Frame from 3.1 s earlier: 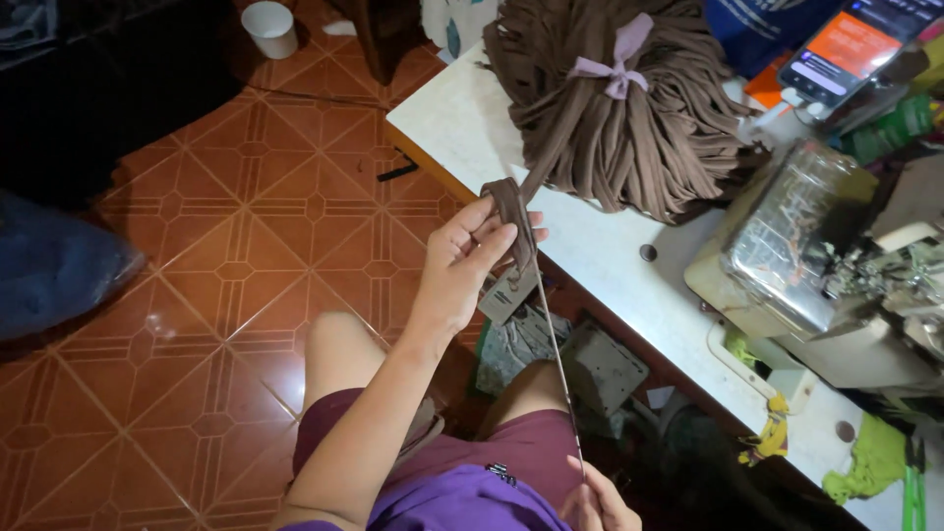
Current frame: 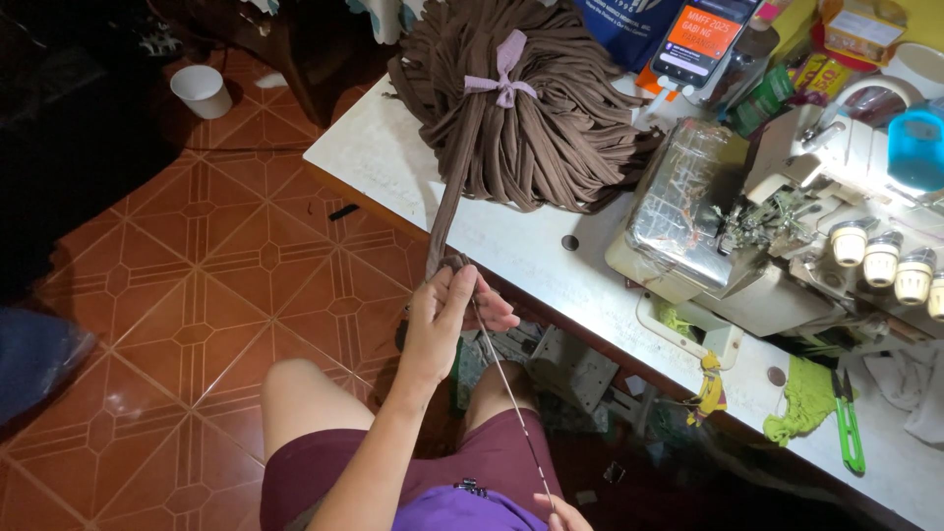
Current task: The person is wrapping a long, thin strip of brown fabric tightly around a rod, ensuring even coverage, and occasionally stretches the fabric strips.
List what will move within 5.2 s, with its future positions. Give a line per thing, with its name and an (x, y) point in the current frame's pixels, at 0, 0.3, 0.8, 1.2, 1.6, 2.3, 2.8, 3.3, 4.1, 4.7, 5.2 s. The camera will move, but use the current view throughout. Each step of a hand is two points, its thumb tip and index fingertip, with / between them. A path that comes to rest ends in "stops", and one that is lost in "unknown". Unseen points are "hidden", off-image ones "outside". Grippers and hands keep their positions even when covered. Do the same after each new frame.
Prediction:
thin metal rod: hidden (505, 380) (506, 381) (517, 375) (525, 371) (525, 396) (532, 387) (547, 383) (536, 377) (536, 393) (554, 372)
brown fabric strip: (445, 258) (443, 232) (446, 225) (458, 255) (476, 229) (479, 258) (475, 257) (513, 256) (500, 269) (510, 314) (540, 308)
left hand: (474, 270)/(492, 297) (464, 246)/(481, 229) (439, 229)/(478, 229) (480, 269)/(508, 292) (476, 265)/(518, 253) (490, 280)/(521, 300) (492, 257)/(532, 290) (508, 275)/(545, 276) (488, 231)/(522, 237) (499, 267)/(530, 269) (555, 346)/(569, 355)

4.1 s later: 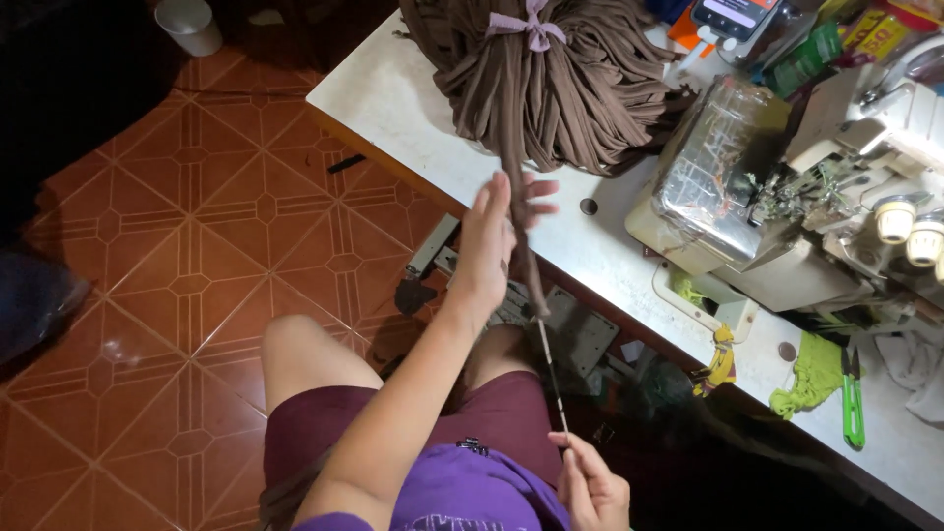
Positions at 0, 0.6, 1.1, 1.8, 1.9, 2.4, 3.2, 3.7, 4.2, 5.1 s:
thin metal rod: (544, 342) (544, 358) (564, 338) (524, 321) (518, 308) (515, 308) (525, 310) (529, 305) (520, 309) (510, 358)
brown fabric strip: (521, 229) (528, 277) (559, 272) (515, 293) (509, 284) (505, 284) (516, 289) (518, 289) (508, 288) (409, 238)
left hand: (512, 187)/(545, 196) (521, 227)/(550, 230) (574, 312)/(585, 322) (490, 181)/(502, 157) (479, 166)/(484, 144) (483, 179)/(470, 131) (500, 196)/(483, 133) (505, 193)/(493, 133) (465, 162)/(484, 166) (311, 121)/(307, 140)
right hand: (569, 454)/(554, 433) (564, 450)/(548, 432) (567, 424)/(550, 411) (546, 440)/(531, 423) (543, 441)/(528, 421) (540, 439)/(525, 420) (549, 444)/(535, 421) (555, 445)/(546, 417) (555, 448)/(544, 418) (592, 467)/(578, 452)

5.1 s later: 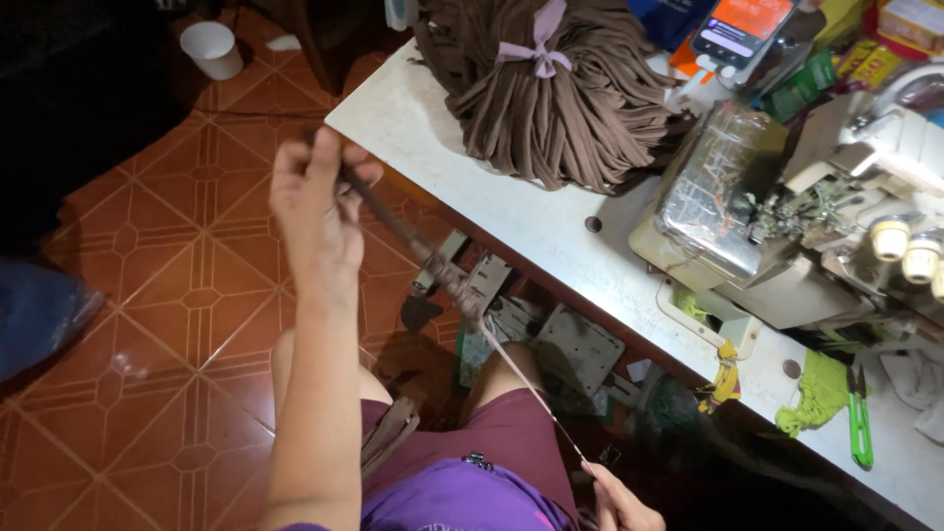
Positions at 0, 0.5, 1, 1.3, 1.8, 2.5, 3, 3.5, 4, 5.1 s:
thin metal rod: (516, 372) (562, 367) (435, 248) (307, 356) (529, 390) (514, 279) (540, 278) (484, 294) hidden (568, 306)
brown fabric strip: (420, 251) (451, 264) (475, 333) (382, 360) (278, 511) (343, 530) (374, 522) (381, 511) (388, 500) hidden
left hand: (331, 140)/(327, 158) (336, 188)/(364, 200) (456, 286)/(471, 309) (297, 267)/(291, 268) unknown
right hand: (598, 484)/(584, 468) (592, 457)/(581, 464) (472, 349)/(482, 385) (456, 423)/(478, 456) (619, 458)/(636, 481) (545, 362)/(551, 352) (562, 350)/(564, 344) (514, 358)/(512, 351) (506, 360)/(505, 362) (558, 229)/(539, 213)

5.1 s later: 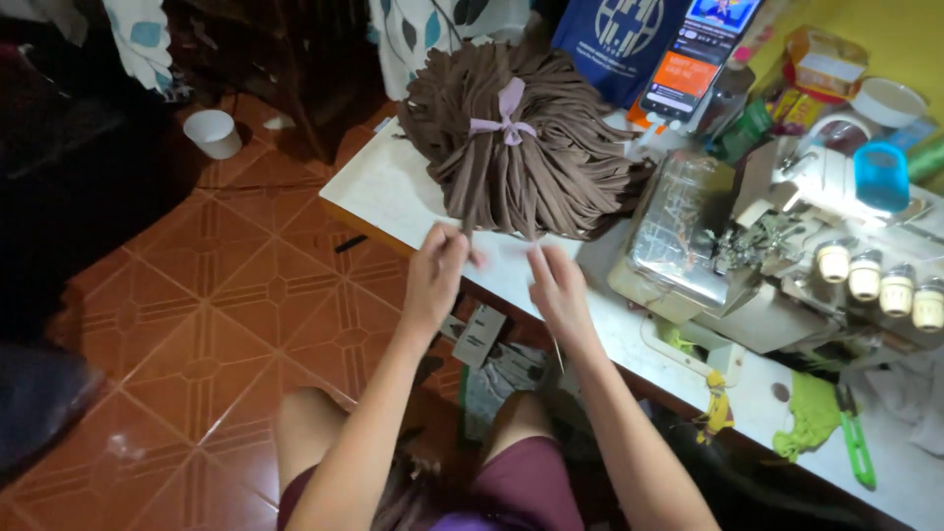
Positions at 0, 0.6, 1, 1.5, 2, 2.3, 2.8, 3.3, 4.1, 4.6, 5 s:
thin metal rod: (558, 351) (502, 303) (494, 363) (496, 362) (503, 364) (511, 373) (507, 378) (512, 381) stops
brown fabric strip: (469, 218) (449, 308) (420, 243) (426, 227) (442, 242) (452, 249) (453, 246) (459, 256) (455, 255) (457, 261) (448, 255)
left hand: (467, 241)/(467, 258) (435, 380)/(452, 384) (424, 251)/(433, 233) (432, 239)/(432, 214) (449, 249)/(448, 241) (456, 259)/(460, 251) (462, 257)/(462, 248) (461, 257)/(462, 258) (461, 262)/(462, 258) (458, 263)/(462, 269) (448, 258)/(457, 252)
right hand: (541, 278)/(521, 266) (521, 409)/(504, 414) (541, 492)/(528, 458) (551, 499)/(538, 466) (555, 500)/(542, 472) (556, 504)/(543, 474) (557, 510)/(542, 479) (556, 511)/(544, 479) (552, 504)/(540, 476) stops

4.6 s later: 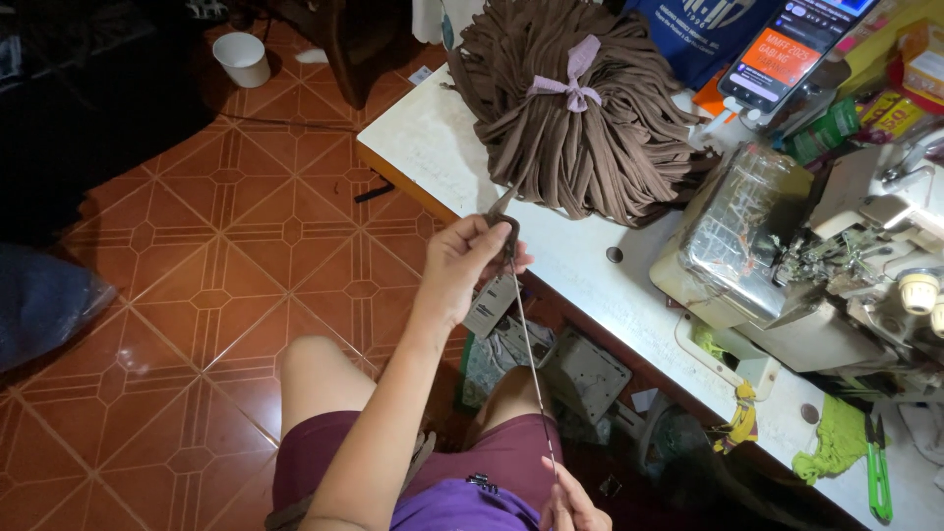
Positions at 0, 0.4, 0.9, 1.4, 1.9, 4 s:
brown fabric strip: (506, 230) (497, 222) (500, 224) (487, 215) (504, 233) (521, 186)
left hand: (507, 232)/(509, 239) (499, 226)/(506, 221) (516, 240)/(488, 258) (508, 240)/(516, 216) (514, 232)/(527, 245) (510, 183)/(541, 220)

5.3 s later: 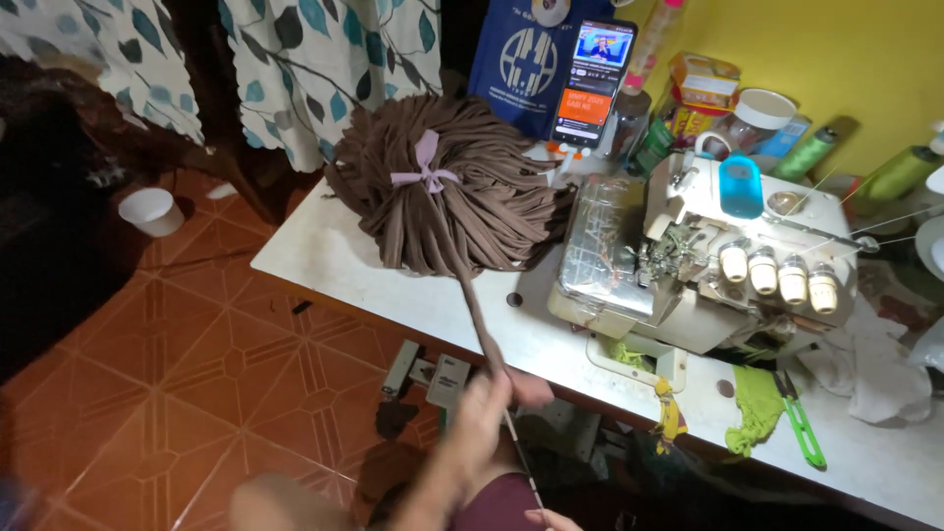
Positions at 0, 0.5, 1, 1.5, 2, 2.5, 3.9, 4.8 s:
thin metal rod: hidden (533, 421) (529, 444) (492, 422) (485, 417) (480, 413) (481, 412) (473, 413)
brown fabric strip: (485, 336) (519, 364) (494, 355) (462, 387) (443, 378) (432, 376) (430, 375) (413, 367)
left hand: (502, 374)/(539, 404) (536, 423)/(567, 457) (503, 364)/(538, 403) (429, 288)/(463, 321) (397, 278)/(404, 258) (377, 279)/(380, 256) (374, 287)/(411, 271) (345, 286)/(383, 258)

